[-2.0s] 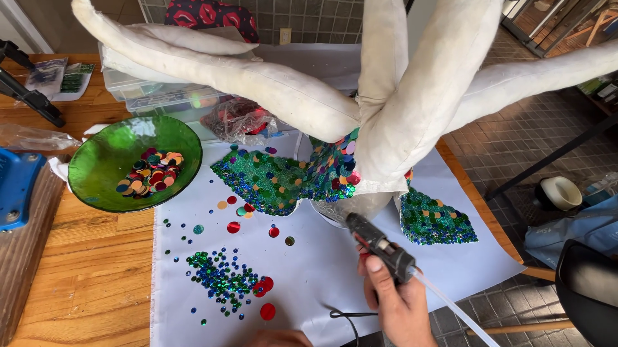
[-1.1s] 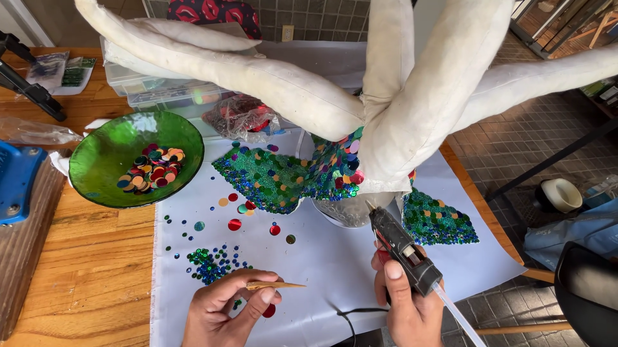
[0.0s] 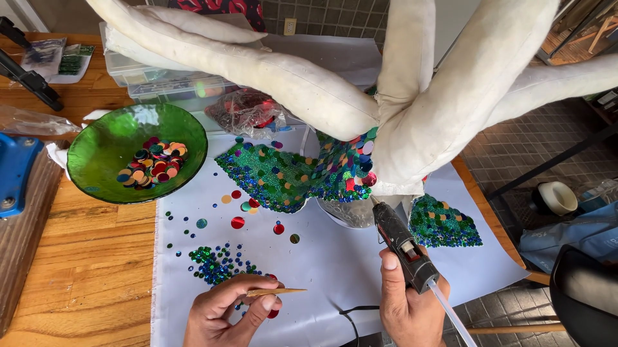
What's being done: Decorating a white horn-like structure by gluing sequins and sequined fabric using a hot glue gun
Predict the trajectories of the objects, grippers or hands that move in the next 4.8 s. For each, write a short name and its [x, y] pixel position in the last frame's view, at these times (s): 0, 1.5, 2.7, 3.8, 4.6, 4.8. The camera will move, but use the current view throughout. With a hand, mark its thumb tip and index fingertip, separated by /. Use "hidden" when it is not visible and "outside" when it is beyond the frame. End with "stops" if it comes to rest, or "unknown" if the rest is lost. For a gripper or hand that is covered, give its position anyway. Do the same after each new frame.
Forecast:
black hot glue gun: [406, 247] [366, 266] stops
pointed wooden stick: [276, 291] [223, 235] [238, 229] [289, 253] [294, 259] [288, 251]
small blue sequin: hidden hidden [263, 243] [302, 269] stops
left hand: [273, 297]/[277, 284] [224, 236]/[227, 240] [239, 230]/[241, 231] [291, 255]/[292, 258] [293, 262]/[295, 260] [286, 250]/[291, 253]
right hand: [389, 259]/[385, 251] [364, 276]/[345, 277] stops

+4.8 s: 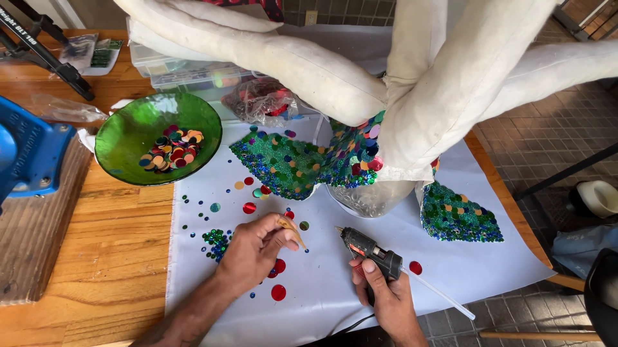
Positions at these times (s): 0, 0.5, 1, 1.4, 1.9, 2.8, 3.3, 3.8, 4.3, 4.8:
black hot glue gun: [372, 254] [371, 252] [370, 252] [371, 254] [370, 253] [455, 237] [436, 209] [436, 209] [437, 208] [430, 206]
pointed wooden stick: [293, 232] [312, 196] [352, 188] [357, 192] [357, 193] [309, 210] [292, 215] [314, 230] stops
small blue sequin: [306, 251] [349, 201] [376, 177] [380, 178] [380, 178] hidden hidden hidden hidden hidden
left hand: [291, 230]/[296, 234] [305, 199]/[314, 191] [348, 190]/[357, 184] [353, 190]/[362, 186] [352, 190]/[362, 187] [304, 214]/[309, 207] [287, 219]/[292, 210] [308, 232]/[316, 224] [304, 235]/[314, 227] [302, 234]/[311, 227]
right hand: [368, 261]/[352, 265] [368, 260]/[351, 264] [367, 261]/[352, 264] [367, 261]/[352, 264] [368, 262]/[352, 264] [456, 251]/[424, 243] [437, 218]/[411, 236] unknown

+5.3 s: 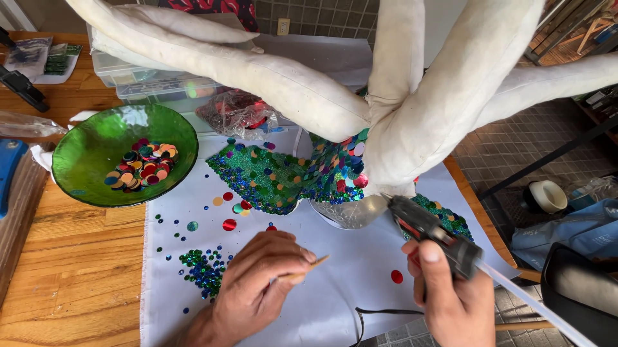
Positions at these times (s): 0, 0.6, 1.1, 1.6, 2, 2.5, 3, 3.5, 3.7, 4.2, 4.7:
black hot glue gun: [435, 237] [376, 268] [363, 266] [362, 264] [363, 266] [415, 262] [417, 241] [414, 241] [416, 240] [415, 241] [325, 276]
pointed wooden stick: [303, 269] [212, 252] [193, 235] [194, 237] [205, 238] [316, 206] [347, 194] [347, 197] [351, 200] [345, 197] [238, 245]
small green sequin: hidden hidden hidden hidden [222, 249] [349, 210] [373, 195] [370, 196] [370, 197] hidden hidden
left hand: [300, 271]/[306, 265] [210, 256]/[218, 251] [193, 237]/[196, 237] [197, 241]/[201, 241] [207, 238]/[210, 235] [312, 207]/[320, 198] [345, 195]/[352, 192] [349, 195]/[354, 193] [349, 200]/[357, 198] [340, 201]/[347, 192] [235, 250]/[242, 239]
right hand: [431, 246]/[409, 251] [375, 276]/[353, 277] [362, 275]/[342, 277] [362, 272]/[342, 275] [362, 274]/[342, 277] [403, 277]/[379, 255] [421, 258]/[389, 252] [419, 258]/[387, 256] [420, 259]/[387, 256] [416, 259]/[383, 253] [318, 285]/[314, 283]

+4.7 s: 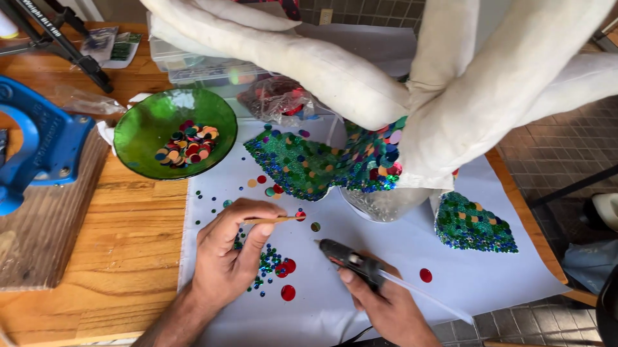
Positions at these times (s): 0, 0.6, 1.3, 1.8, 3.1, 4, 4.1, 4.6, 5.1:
black hot glue gun: [351, 263] [322, 262] [350, 253] [358, 257] [372, 245] [377, 246] [386, 250] [439, 243] [435, 238]
pointed wooden stick: [270, 220] [245, 232] [270, 250] [271, 251] [286, 199] [293, 201] [285, 192] [293, 193] [298, 191]
small dark sequin: hidden hidden hidden hidden [299, 210] [301, 211] [303, 205] [331, 204] [336, 200]
left hand: [267, 223]/[275, 214] [242, 237]/[246, 227] [269, 252]/[274, 251] [269, 253]/[277, 252] [287, 199]/[292, 198] [294, 200]/[299, 197] [287, 195]/[291, 194] [286, 197]/[292, 190] [292, 193]/[298, 189]
right hand: [344, 271]/[340, 269] [318, 269]/[325, 288] [350, 255]/[340, 278] [358, 261]/[343, 278] [369, 248]/[352, 260] [374, 252]/[356, 262] [384, 257]/[363, 259] [431, 251]/[407, 241] [428, 245]/[406, 238]

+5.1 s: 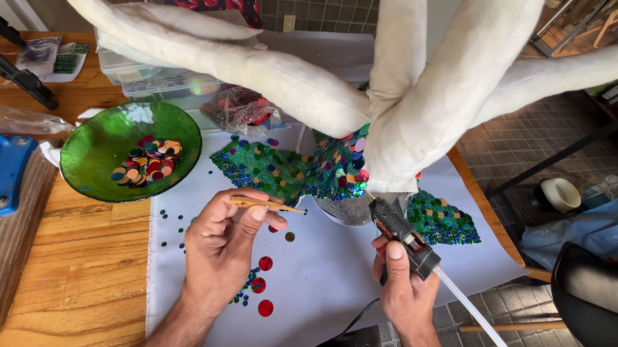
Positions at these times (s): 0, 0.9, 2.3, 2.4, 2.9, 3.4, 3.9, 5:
black hot glue gun: [405, 238] [404, 239] [417, 257] [418, 257] [411, 250] [524, 339] [316, 296] [289, 278]
pointed wooden stick: [267, 204] [268, 204] [363, 217] [363, 217] [347, 247] [265, 326] [203, 272] [203, 273]
small dark sequin: [305, 211] [307, 211] [381, 192] [382, 192] hidden hidden hidden hidden
left hand: [260, 208]/[266, 202] [262, 208]/[268, 203] [362, 209]/[369, 208] [362, 212]/[368, 209] [339, 246]/[349, 241] [263, 325]/[275, 322] [197, 278]/[202, 266] [197, 276]/[206, 269]
right hand: [398, 245]/[378, 240] [394, 245]/[373, 250] [411, 267]/[394, 252] [412, 267]/[393, 254] [405, 260]/[379, 254] [480, 322]/[461, 338] [312, 306]/[305, 320] [285, 284]/[291, 306]

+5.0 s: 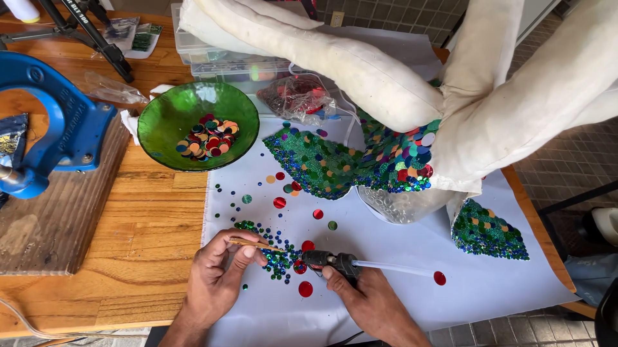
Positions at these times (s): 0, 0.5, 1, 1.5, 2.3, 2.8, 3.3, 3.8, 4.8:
black hot glue gun: [330, 264] [324, 264] [356, 258] [377, 258] [459, 292] [474, 242] [468, 239] [467, 238] [414, 260]
pointed wooden stick: [256, 245] [256, 245] [262, 246] [334, 255] [331, 243] [343, 238] [335, 238] [334, 236] [313, 223]
small blue-green sequin: hidden hidden [298, 253] [319, 251] [353, 247] stops
left hand: [251, 247]/[259, 242] [252, 247]/[259, 243] [257, 249]/[264, 244] [315, 263]/[336, 257] [322, 250]/[326, 254] [344, 245]/[350, 239] [334, 243]/[340, 238] [334, 241]/[339, 238] [315, 226]/[316, 229]
right hand: [328, 269]/[329, 292] [321, 271]/[312, 269] [359, 260]/[345, 284] [375, 256]/[367, 289] [466, 308]/[427, 295] [473, 250]/[435, 252] [468, 246]/[430, 255] [467, 244]/[430, 260] [414, 265]/[388, 270]

